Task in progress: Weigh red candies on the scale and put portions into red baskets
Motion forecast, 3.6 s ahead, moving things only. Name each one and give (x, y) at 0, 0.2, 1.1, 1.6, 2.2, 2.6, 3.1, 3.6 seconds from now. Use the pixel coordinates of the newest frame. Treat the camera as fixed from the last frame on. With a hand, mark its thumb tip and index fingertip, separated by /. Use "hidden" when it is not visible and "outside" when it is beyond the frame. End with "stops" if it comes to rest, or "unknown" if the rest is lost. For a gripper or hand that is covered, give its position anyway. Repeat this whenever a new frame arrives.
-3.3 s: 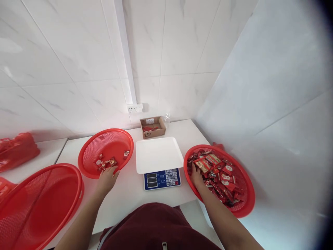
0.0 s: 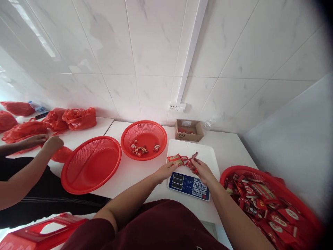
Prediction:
red and white candy packet: hidden hidden hidden hidden hidden (214, 179) (186, 165) (186, 165)
left hand: (180, 163)/(183, 161) (172, 168)/(173, 165) (165, 174)/(165, 176) (167, 176)/(166, 177) (166, 177)/(165, 178) (169, 179)/(167, 179) (158, 173)/(158, 172) (122, 159)/(133, 151)
right hand: (191, 159)/(191, 159) (194, 165)/(195, 162) (228, 193)/(230, 189) (228, 201)/(222, 195) (233, 210)/(225, 204) (214, 175)/(211, 172) (218, 186)/(219, 178) (218, 195)/(222, 189)

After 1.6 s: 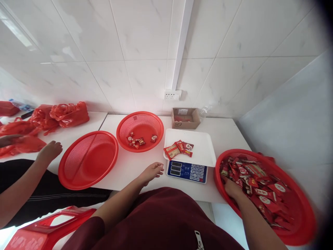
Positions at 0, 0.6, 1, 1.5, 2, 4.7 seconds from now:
red plastic basket: (88, 160) (88, 160) (88, 160) (88, 160) (88, 160) (145, 133)
red and white candy packet: hidden hidden (211, 164) (183, 153) stops
left hand: (165, 165)/(164, 167) (164, 167)/(163, 167) (167, 168)/(165, 168) (156, 164)/(156, 163) (119, 153)/(129, 144) (143, 151)/(137, 141)
right hand: (223, 182)/(218, 177) (227, 189)/(221, 185) (210, 160)/(208, 157) (214, 170)/(215, 163) (214, 178)/(218, 172) unknown

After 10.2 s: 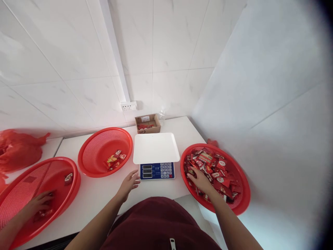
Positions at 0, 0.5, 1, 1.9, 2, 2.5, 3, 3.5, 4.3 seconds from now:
three small wrapped candies: hidden hidden hidden (199, 162) (184, 155) (148, 149) stops
left hand: (138, 171)/(138, 171) (154, 176)/(152, 176) (161, 184)/(159, 183) (141, 187)/(141, 185) (140, 187)/(140, 184) (135, 183)/(135, 181) (139, 182)/(139, 180) stops
right hand: (189, 173)/(189, 167) (193, 180)/(188, 173) (188, 175)/(185, 167) (196, 162)/(197, 162) (184, 156)/(186, 155) (173, 149)/(174, 146) (188, 172)/(185, 168) (188, 169)/(185, 165) (188, 169)/(186, 163)

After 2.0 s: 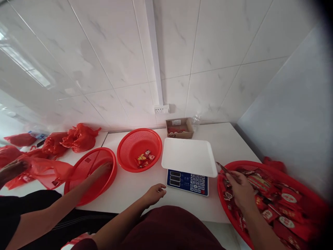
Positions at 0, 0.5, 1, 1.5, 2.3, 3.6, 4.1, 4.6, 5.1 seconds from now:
three small wrapped candies: (225, 171) (178, 153) stops
long red packet with gold lettering: hidden hidden hidden hidden (245, 184) (244, 187) (237, 178) (190, 160) (189, 160)
left hand: (167, 191)/(167, 189) (162, 186)/(162, 184) (166, 186)/(166, 184) (165, 188)/(165, 186) (167, 189)/(166, 187) (166, 190)/(165, 188) (167, 190)/(166, 188) (163, 191)/(162, 188) (162, 190)/(162, 188)
right hand: (226, 172)/(228, 171) (208, 160)/(210, 156) (229, 193)/(223, 186) (228, 189)/(224, 182) (228, 189)/(225, 180) (236, 193)/(233, 189) (233, 178)/(233, 180) (197, 154)/(194, 155) (186, 158)/(185, 153)

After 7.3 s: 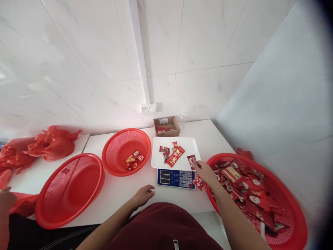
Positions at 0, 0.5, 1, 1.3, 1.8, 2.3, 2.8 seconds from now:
small dark red candy packet: (193, 162) (185, 164) (179, 165) (179, 165) (179, 165) (180, 164) (213, 175)
red candy packet with white spots: (199, 182) (167, 156) stops

